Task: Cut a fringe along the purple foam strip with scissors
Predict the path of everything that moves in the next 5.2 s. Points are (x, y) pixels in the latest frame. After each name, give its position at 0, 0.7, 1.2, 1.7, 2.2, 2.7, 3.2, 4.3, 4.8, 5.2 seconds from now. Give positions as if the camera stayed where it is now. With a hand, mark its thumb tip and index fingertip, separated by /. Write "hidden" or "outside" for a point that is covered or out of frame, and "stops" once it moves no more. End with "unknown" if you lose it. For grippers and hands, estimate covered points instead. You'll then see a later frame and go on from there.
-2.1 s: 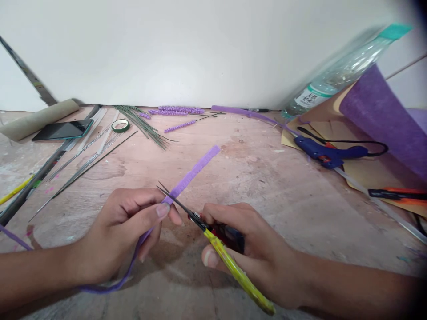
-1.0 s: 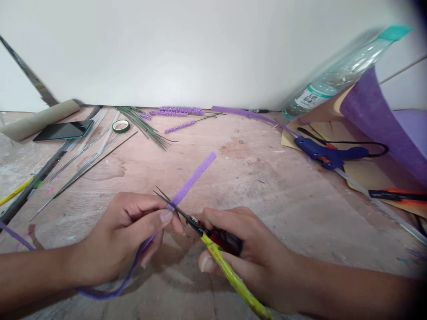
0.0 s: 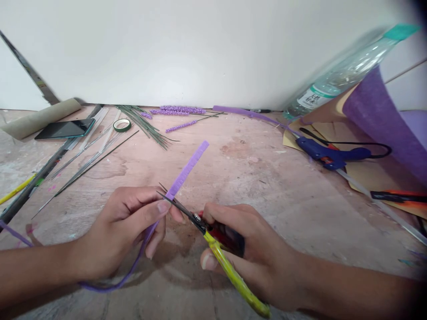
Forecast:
purple foam strip: (169, 196) (173, 202) (174, 203) (171, 204) (172, 200) (172, 200) (174, 202) (171, 205) stops
left hand: (174, 201)/(178, 229) (175, 206)/(177, 232) (178, 209)/(178, 239) (175, 208)/(180, 236) (174, 203)/(182, 230) (174, 205)/(176, 234) (175, 208)/(175, 234) (174, 210)/(184, 232) (174, 210)/(180, 234) (175, 209)/(178, 236)
right hand: (189, 255)/(215, 250) (190, 262)/(210, 254) (192, 261)/(216, 259) (193, 255)/(210, 256) (189, 262)/(221, 251) (188, 262)/(222, 254) (189, 263)/(214, 255) (195, 261)/(206, 256) (196, 266)/(198, 256) (200, 268)/(221, 262)

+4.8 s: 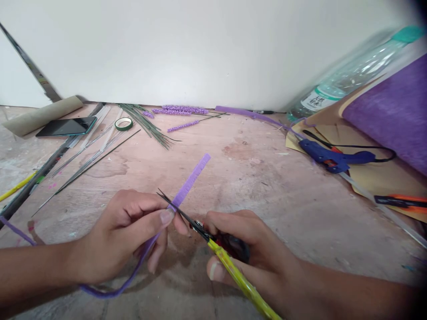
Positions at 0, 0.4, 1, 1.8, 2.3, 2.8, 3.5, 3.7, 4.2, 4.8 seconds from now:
scissors with yellow and red handles: (213, 244) (213, 243) (213, 243) (212, 243) (213, 243) (214, 238) (209, 251) (209, 252) (216, 248) (215, 251)
left hand: (176, 211)/(181, 235) (177, 210)/(179, 237) (179, 212)/(182, 242) (178, 211)/(179, 240) (177, 212)/(177, 238) (178, 211)/(185, 236) (180, 215)/(161, 257) (181, 214)/(161, 259) (183, 215)/(181, 248) (186, 221)/(180, 250)
right hand: (199, 269)/(200, 258) (203, 272)/(223, 264) (207, 264)/(204, 262) (204, 269)/(233, 258) (202, 269)/(233, 260) (198, 263)/(226, 254) (190, 270)/(196, 245) (191, 277)/(202, 256) (217, 275)/(228, 265) (212, 284)/(219, 269)

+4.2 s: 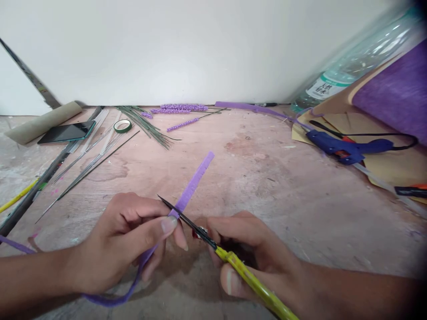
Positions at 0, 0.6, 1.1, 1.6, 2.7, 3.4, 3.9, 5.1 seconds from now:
left hand: (183, 218)/(184, 253) (187, 224)/(182, 255) (180, 220)/(195, 241) (175, 213)/(174, 243) (179, 222)/(190, 249) (181, 222)/(192, 249) (178, 220)/(185, 249) (180, 225)/(191, 253)
right hand: (221, 284)/(235, 269) (216, 294)/(225, 274) (211, 291)/(216, 270) (194, 273)/(227, 254) (195, 285)/(218, 259) (194, 276)/(216, 257) (194, 277)/(224, 254) (200, 278)/(214, 259)

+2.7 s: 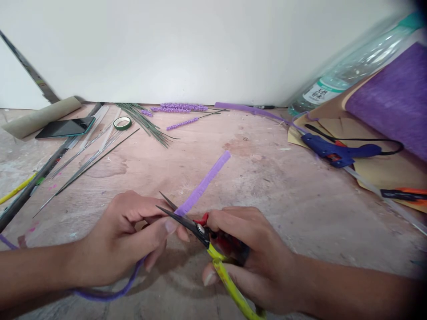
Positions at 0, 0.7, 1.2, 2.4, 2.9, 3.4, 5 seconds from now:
scissors with yellow and red handles: (212, 251) (213, 250) (212, 249) (213, 252) (213, 246) (212, 248) (213, 242)
left hand: (177, 218)/(188, 244) (180, 217)/(189, 243) (177, 215)/(183, 243) (179, 221)/(188, 247) (177, 212)/(182, 242) (179, 214)/(189, 241) (184, 217)/(178, 252)
right hand: (192, 277)/(214, 254) (191, 269)/(212, 252) (191, 270)/(220, 249) (196, 271)/(210, 254) (192, 264)/(224, 250) (196, 274)/(218, 251) (195, 263)/(225, 252)

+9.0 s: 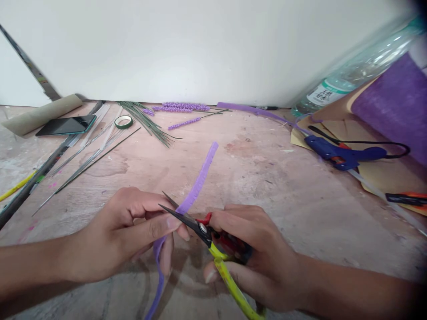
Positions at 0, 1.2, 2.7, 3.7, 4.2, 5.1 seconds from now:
scissors with yellow and red handles: (213, 250) (214, 245) (216, 254) (222, 252) (219, 250) (217, 248)
left hand: (182, 218)/(192, 241) (180, 213)/(183, 236) (186, 223)/(194, 252) (180, 219)/(193, 242) (182, 215)/(192, 237) (178, 214)/(188, 234)
right hand: (193, 266)/(222, 254) (197, 268)/(228, 254) (200, 282)/(219, 257) (214, 281)/(192, 258) (208, 283)/(194, 261) (209, 276)/(233, 263)

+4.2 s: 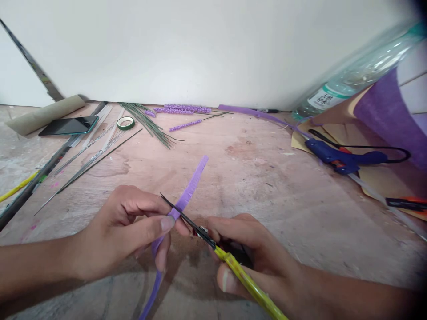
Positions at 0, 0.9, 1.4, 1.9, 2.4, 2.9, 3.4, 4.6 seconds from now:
left hand: (184, 217)/(193, 239) (180, 216)/(190, 236) (178, 214)/(188, 232) (178, 211)/(190, 233) (180, 214)/(190, 236) (181, 214)/(187, 240) (180, 211)/(187, 230) (179, 210)/(184, 230)
right hand: (210, 284)/(195, 262) (211, 278)/(234, 266) (210, 284)/(214, 271) (211, 273)/(226, 266) (212, 281)/(204, 270) (211, 282)/(205, 271) (207, 276)/(224, 270) (199, 274)/(218, 271)

